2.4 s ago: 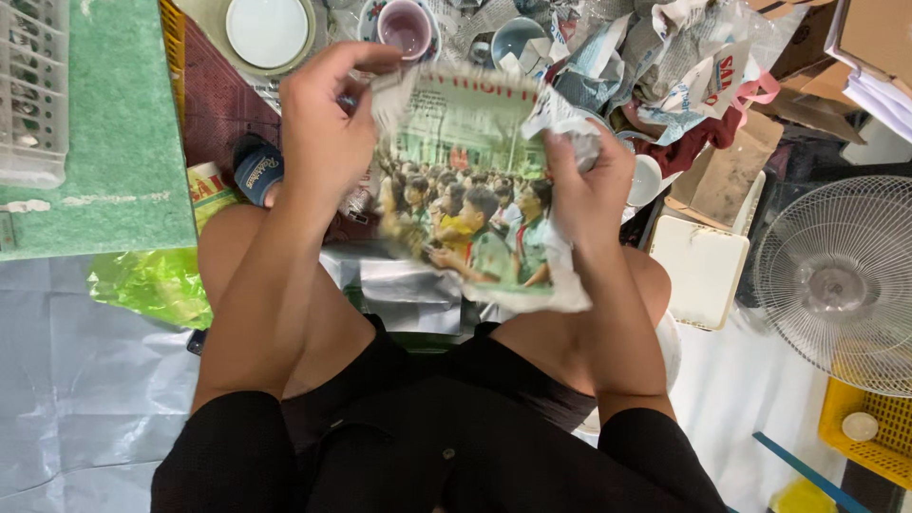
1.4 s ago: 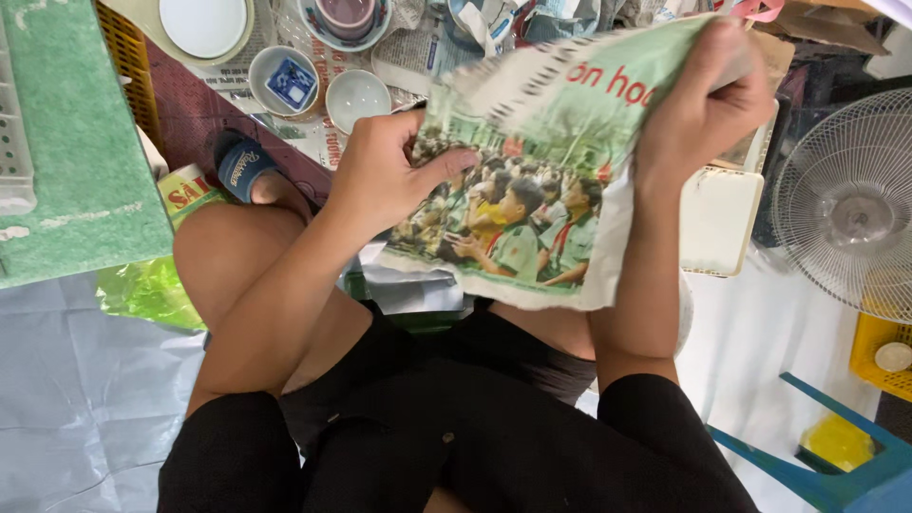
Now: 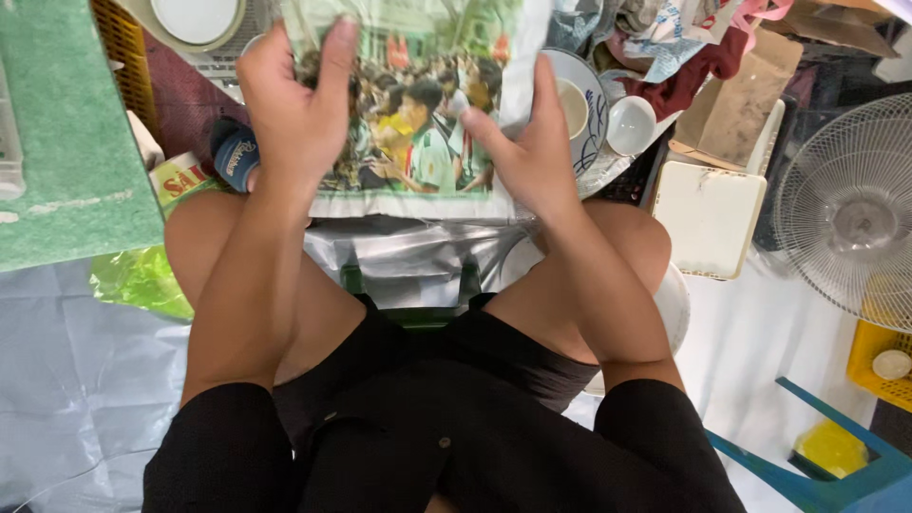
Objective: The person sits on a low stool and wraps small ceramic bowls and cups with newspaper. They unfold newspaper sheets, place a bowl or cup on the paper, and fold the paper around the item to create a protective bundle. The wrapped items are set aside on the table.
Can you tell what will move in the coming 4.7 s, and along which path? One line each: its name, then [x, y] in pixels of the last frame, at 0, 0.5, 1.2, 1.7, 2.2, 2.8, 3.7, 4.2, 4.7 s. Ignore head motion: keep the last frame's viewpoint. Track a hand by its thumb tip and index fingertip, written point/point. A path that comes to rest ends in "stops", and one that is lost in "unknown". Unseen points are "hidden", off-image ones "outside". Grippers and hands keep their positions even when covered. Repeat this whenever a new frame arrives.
newspaper sheet with green photo of children: [416, 107] [418, 86] [406, 153] [398, 141] [365, 101] [358, 98] [414, 170] [422, 196] [451, 190]
left hand: [346, 23]/[343, 32] [342, 59]/[335, 41] [272, 127]/[319, 106] [264, 101]/[309, 97] [231, 67]/[254, 66] [203, 64]/[214, 18] [375, 134]/[360, 123] [376, 139]/[371, 106] [409, 144]/[402, 138]
right hand: [468, 106]/[493, 60] [509, 66]/[505, 59] [490, 102]/[497, 102] [528, 72]/[521, 48] [477, 126]/[463, 110] [459, 129]/[493, 89] [486, 98]/[489, 109] [480, 129]/[480, 141] [497, 102]/[484, 100]

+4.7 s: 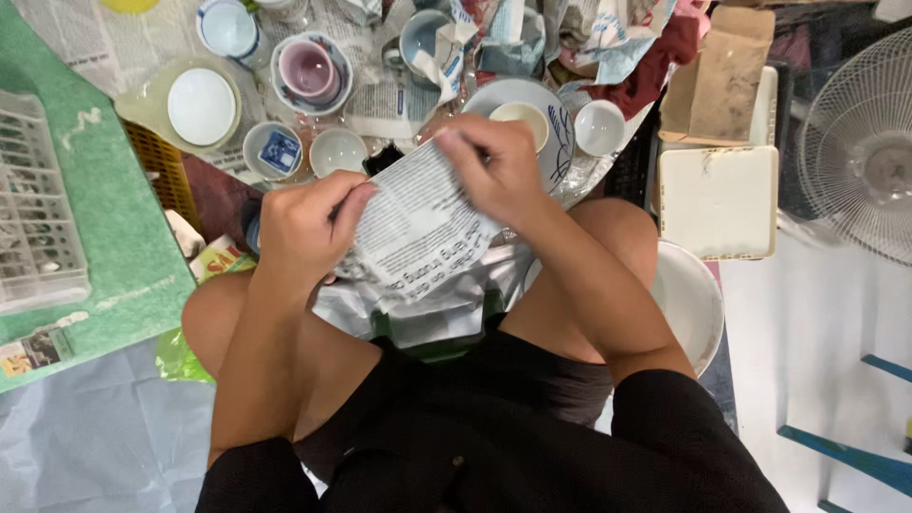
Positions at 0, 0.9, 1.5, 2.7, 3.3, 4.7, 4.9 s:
newspaper sheet with green photo of children: [416, 221] [422, 213] [422, 176] [410, 180] [391, 197] [415, 226] [417, 220]
left hand: [371, 188]/[364, 184] [407, 230]/[404, 216] [374, 183]/[369, 183] [316, 186]/[350, 176] [375, 196]/[366, 162] [407, 242]/[402, 206] [398, 230]/[391, 213]
right hand: [442, 137]/[431, 137] [444, 191]/[441, 155] [496, 84]/[506, 78] [468, 115]/[452, 111] [412, 179]/[407, 159] [425, 208]/[424, 183] [437, 199]/[438, 166]

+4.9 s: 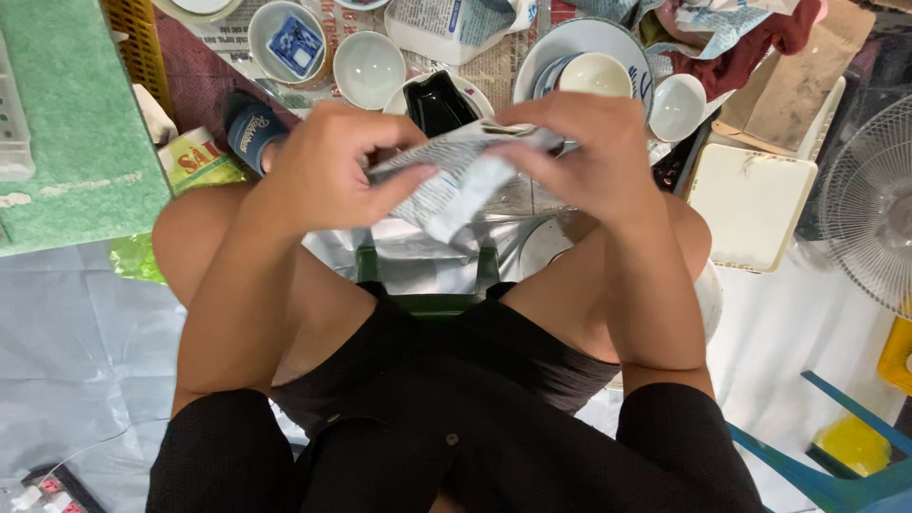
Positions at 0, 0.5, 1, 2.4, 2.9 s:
newspaper sheet with green photo of children: [456, 171] [435, 116] [431, 116] [460, 136] [459, 117]
left hand: [429, 178]/[423, 157] [423, 139]/[419, 103] [365, 104]/[387, 113] [417, 130]/[439, 101] [416, 115]/[425, 93]
right hand: [488, 151]/[500, 109] [465, 117]/[466, 83] [505, 88]/[498, 99] [490, 77]/[480, 76] [467, 115]/[482, 69]

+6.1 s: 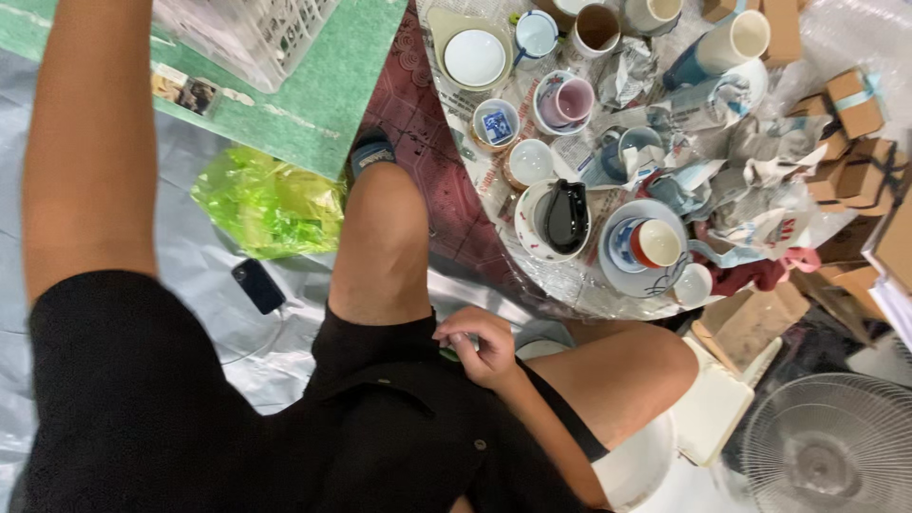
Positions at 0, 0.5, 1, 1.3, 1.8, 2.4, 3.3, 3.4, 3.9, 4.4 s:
newspaper sheet with blue headline: [606, 164] [606, 164] [606, 164] [589, 158] [604, 158] [644, 131] [775, 239] [751, 242] [665, 239] [657, 220]
blue ceramic mug: [631, 151] [631, 151] [631, 151] [631, 151] [641, 145] [649, 140] [616, 130] [632, 154] [613, 144] hidden
right hand: [451, 326]/[441, 322] [501, 285]/[491, 275] [615, 210]/[616, 193] [604, 178]/[617, 161] [630, 160]/[636, 157] [619, 198]/[624, 183] [851, 270]/[857, 242] [840, 257]/[835, 232] [779, 224]/[755, 222] [750, 233]/[751, 206]

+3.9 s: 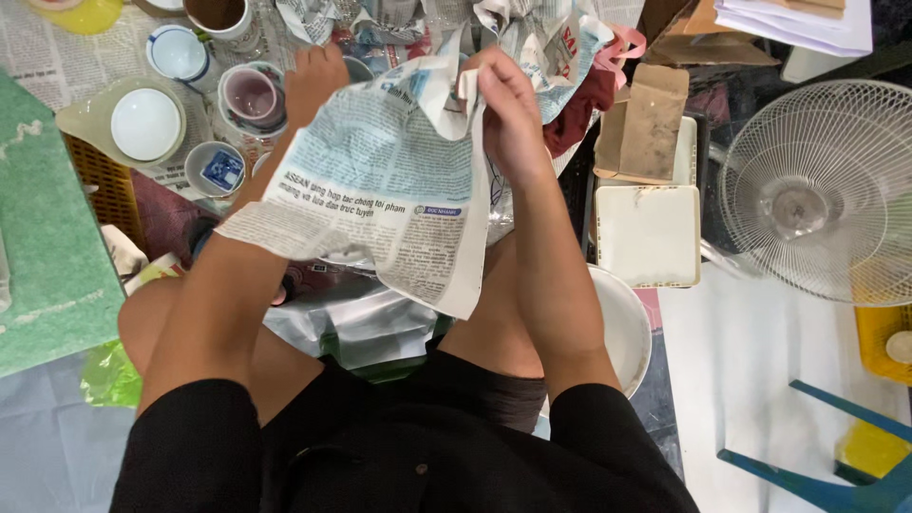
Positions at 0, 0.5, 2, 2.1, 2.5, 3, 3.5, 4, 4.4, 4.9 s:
newspaper sheet with blue headline: [382, 178] [346, 174] [272, 176] [274, 194] [305, 233] [308, 208] [305, 203] [298, 232] [282, 230] [296, 195]
blue ceramic mug: [351, 71] hidden [268, 86] stops
left hand: [338, 71]/[326, 56] [358, 83]/[339, 55] [140, 136]/[132, 127] [127, 131]/[119, 124] [190, 160]/[172, 141] [174, 160]/[159, 141] [215, 178]/[209, 162] [176, 204]/[189, 210] [158, 203]/[173, 196] [193, 179]/[194, 177]
right hand: [484, 72]/[468, 83] [447, 112]/[445, 72] [364, 140]/[358, 119] [356, 141]/[352, 124] [344, 155]/[350, 151] [381, 108]/[385, 110] [365, 144]/[362, 121] [400, 159]/[386, 172] [368, 157]/[389, 162] [371, 167]/[403, 144]

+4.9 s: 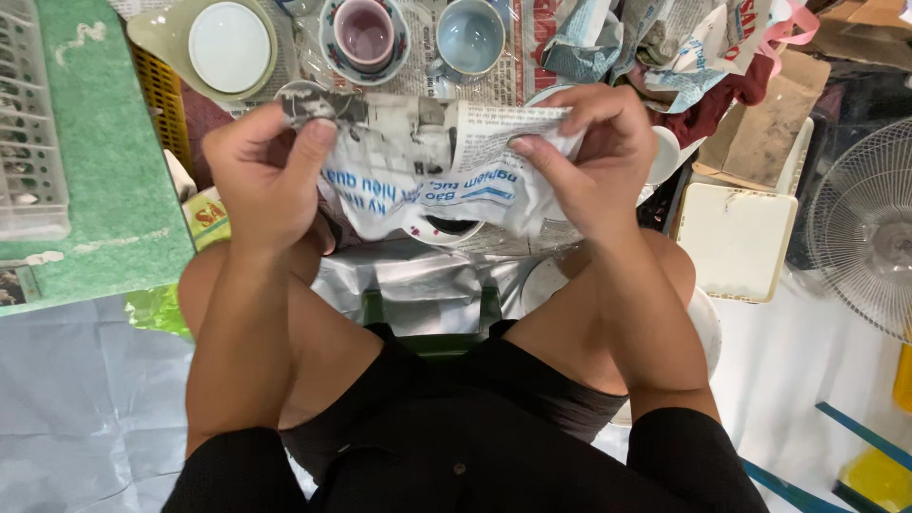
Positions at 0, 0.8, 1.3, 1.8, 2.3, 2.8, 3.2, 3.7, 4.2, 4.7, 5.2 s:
newspaper sheet with blue headline: [435, 164] [472, 208] [469, 208] [453, 238] [435, 190] [468, 167] [423, 119] [436, 127] [461, 161] [440, 172] [461, 180]
left hand: [327, 127]/[324, 123] [435, 218]/[426, 201] [396, 180]/[384, 170] [449, 211]/[431, 196] [378, 150]/[376, 150] [421, 174]/[420, 157] [382, 125]/[385, 113] [389, 143]/[390, 129] [358, 142]/[378, 152] [384, 143]/[388, 125] [407, 161]/[406, 142]
right hand: [523, 144]/[574, 126] [476, 222]/[480, 169] [581, 121]/[566, 118] [491, 168]/[482, 160] [509, 178]/[521, 157] [527, 129]/[555, 70] [480, 165]/[468, 134] [493, 130]/[489, 103] [539, 107]/[516, 94] [471, 145]/[487, 95] [518, 114]/[513, 114]

